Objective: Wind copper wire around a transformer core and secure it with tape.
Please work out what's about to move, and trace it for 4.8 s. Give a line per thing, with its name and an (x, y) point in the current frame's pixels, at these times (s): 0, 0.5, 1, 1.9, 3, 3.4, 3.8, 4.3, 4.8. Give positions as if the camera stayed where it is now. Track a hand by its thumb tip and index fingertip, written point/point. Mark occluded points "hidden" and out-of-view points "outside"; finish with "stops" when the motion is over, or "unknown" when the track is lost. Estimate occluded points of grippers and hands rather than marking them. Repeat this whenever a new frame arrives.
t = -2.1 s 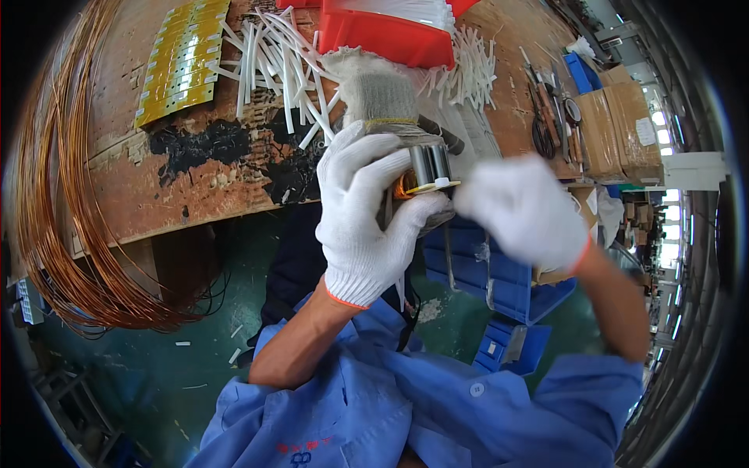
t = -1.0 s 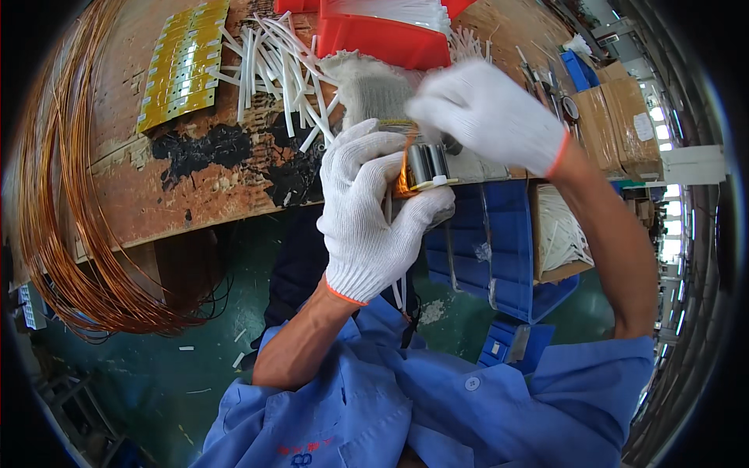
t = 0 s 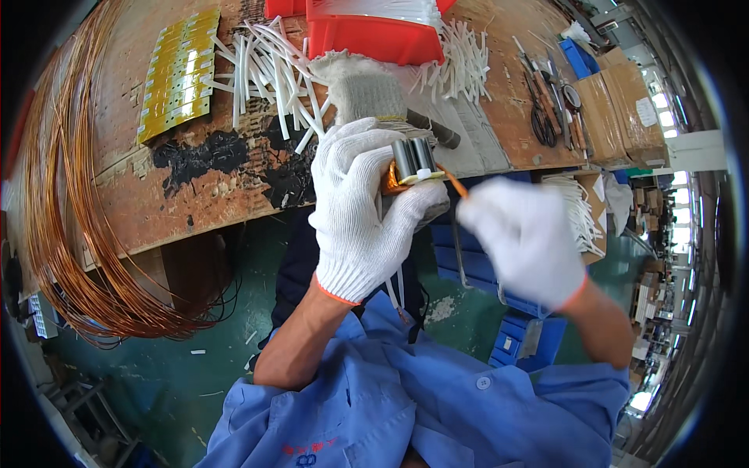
copper wire strand bundle: (392, 181) (392, 186) (399, 183) (408, 184) (396, 186) (398, 185) (399, 183) (400, 185) (394, 182)
left hand: (433, 197)/(403, 154) (433, 197)/(400, 157) (434, 202)/(395, 135) (435, 197)/(392, 164) (408, 193)/(382, 158) (392, 198)/(356, 161) (417, 194)/(367, 156) (415, 192)/(368, 161) (401, 197)/(362, 165)
right hand: (463, 222)/(468, 219) (361, 127)/(367, 106) (411, 307)/(418, 279) (359, 150)/(354, 129) (429, 303)/(457, 306) (322, 240)/(310, 218) (448, 215)/(451, 211) (378, 135)/(391, 122) (330, 228)/(334, 198)

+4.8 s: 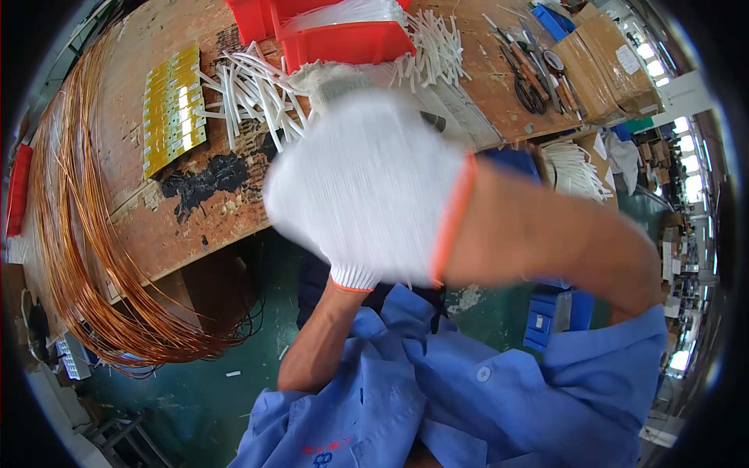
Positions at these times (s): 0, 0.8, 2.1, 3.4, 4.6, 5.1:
left hand: (398, 184)/(356, 160) (389, 176)/(340, 153) (411, 188)/(367, 141) (434, 192)/(384, 132) (420, 191)/(387, 134) (411, 194)/(357, 138)
right hand: (333, 219)/(334, 192) (338, 118)/(353, 112) (426, 267)/(423, 245) (445, 278)/(443, 256) (445, 292)/(445, 273) (353, 270)/(351, 250)

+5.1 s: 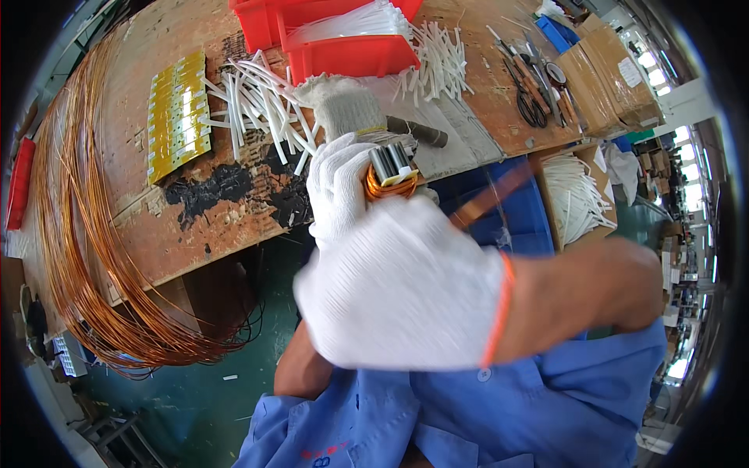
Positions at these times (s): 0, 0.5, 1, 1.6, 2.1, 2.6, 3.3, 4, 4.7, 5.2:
dark twin-rod core with yellow end plates: (391, 164) (405, 175) stops
copper wire strand bundle: (390, 190) (397, 202) (381, 196) (373, 206) (396, 189) (437, 198) (442, 201) (381, 187) hidden hidden
white insulating sleeve: hidden hidden hidden hidden (499, 208) hidden hidden hidden (476, 289) (464, 285)
left hand: (419, 214)/(370, 157) (432, 207)/(394, 161) (435, 305)/(470, 287) (437, 301)/(459, 292) (456, 295)/(482, 285) (457, 302)/(490, 291) (453, 303)/(488, 291) (459, 296)/(482, 285) (409, 211)/(442, 194) (415, 214)/(461, 200)
right hand: (361, 290)/(360, 271) (418, 150)/(417, 156) (458, 334)/(444, 332) (478, 97)/(481, 83) (497, 262)/(488, 244) (499, 334)/(503, 316) (493, 330)/(501, 315) (483, 308)/(484, 301) (443, 224)/(421, 240) (478, 357)/(473, 360)

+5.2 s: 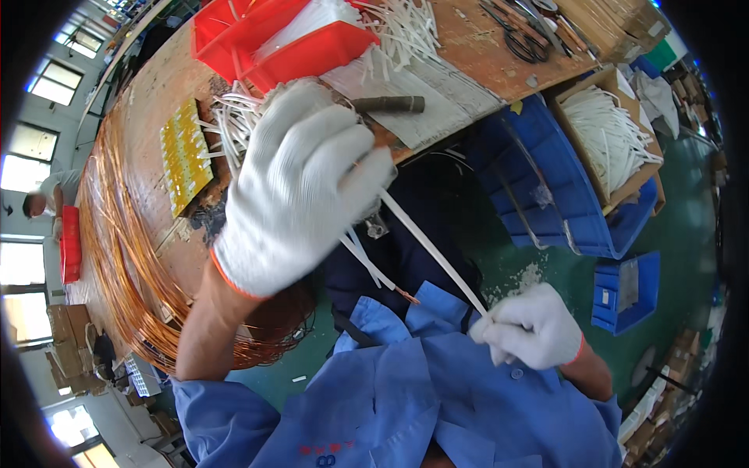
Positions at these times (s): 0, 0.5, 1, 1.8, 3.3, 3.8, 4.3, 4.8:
dark twin-rod core with yellow end plates: (305, 150) (305, 150) (305, 150) (312, 152) (324, 143) (340, 138) (345, 138) (336, 143)
copper wire strand bundle: hidden (322, 175) (315, 174) (322, 177) (329, 164) (341, 157) (346, 157) (328, 166)
white insulating sleeve: (433, 252) (416, 252) (337, 172) (326, 185) (338, 173) (346, 166) (351, 166) (324, 186)
white zip tie: hidden hidden (369, 271) (369, 271) hidden (332, 198) (355, 190) (359, 208)
left hand: (348, 188)/(381, 157) (380, 202)/(425, 194) (324, 186)/(355, 205) (319, 198)/(296, 129) (343, 185)/(311, 119) (348, 181)/(317, 114) (350, 186)/(326, 119) (340, 198)/(318, 121)
right hand: (486, 334)/(482, 338) (468, 354)/(469, 362) (402, 369)/(407, 349) (448, 112)/(444, 86) (336, 137)/(341, 119) (344, 224)/(357, 210) (370, 209)/(379, 222) (330, 190)/(320, 183)

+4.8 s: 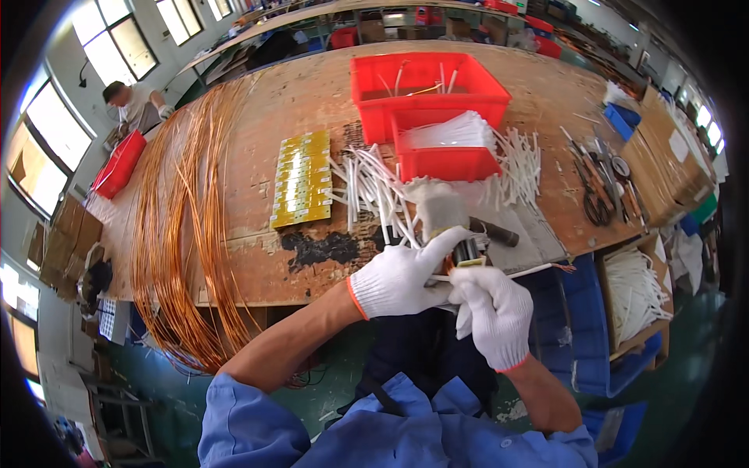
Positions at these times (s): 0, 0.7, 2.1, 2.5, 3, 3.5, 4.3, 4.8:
dark twin-rod core with yellow end plates: (468, 254) (464, 253) (474, 258) (426, 261) (378, 248) (410, 72) hidden hidden
copper wire strand bundle: (449, 266) (455, 271) hidden (458, 256) (403, 242) (415, 68) hidden hidden
white insulating sleeve: (440, 278) (450, 280) (416, 335) (420, 349) hidden hidden hidden hidden
white zip tie: (474, 307) (473, 326) (487, 336) (445, 371) (437, 333) hidden hidden hidden
metal vise handle: (463, 323) (463, 323) (478, 321) hidden hidden hidden hidden (462, 329)
left hand: (446, 292)/(458, 230) (433, 298)/(446, 228) (477, 263)/(454, 246) (459, 269)/(443, 245) (410, 271)/(392, 224) (388, 223)/(373, 198) (319, 203)/(320, 171) (319, 218)/(323, 192)
right hand: (463, 287)/(455, 279) (506, 298)/(511, 272) (504, 307)/(505, 306) (504, 306)/(484, 260) (413, 275)/(418, 295) (427, 76)/(433, 79) (462, 119)/(455, 104) (471, 340)/(467, 324)

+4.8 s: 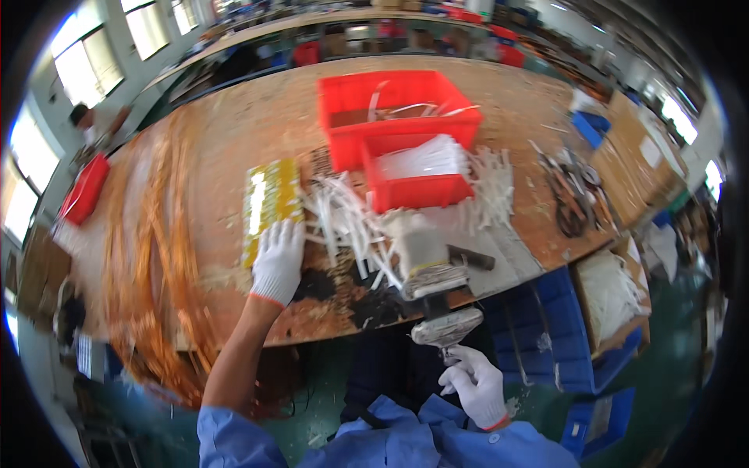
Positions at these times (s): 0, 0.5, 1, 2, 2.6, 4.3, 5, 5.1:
dark twin-rod core with yellow end plates: hidden hidden (449, 284) (450, 289) (452, 296) (458, 299) stops
copper wire strand bundle: hidden hidden hidden hidden hidden (362, 333) (382, 398) (371, 431)
metal vise handle: (449, 357) (453, 342) (475, 344) (438, 349) (466, 350) (452, 354) stops
left hand: (295, 250)/(298, 224) (330, 236)/(319, 210) (462, 298)/(448, 255) (439, 302)/(430, 261) (453, 309)/(441, 270) (247, 255)/(262, 256) (267, 333)/(299, 340) (295, 339)/(320, 346)
right hand: (459, 366)/(454, 351) (439, 360)/(437, 335) (424, 368)/(413, 347) (409, 360)/(405, 347) (468, 356)/(488, 313) (551, 436)/(549, 439) (471, 411)/(468, 406) (462, 417)/(461, 403)

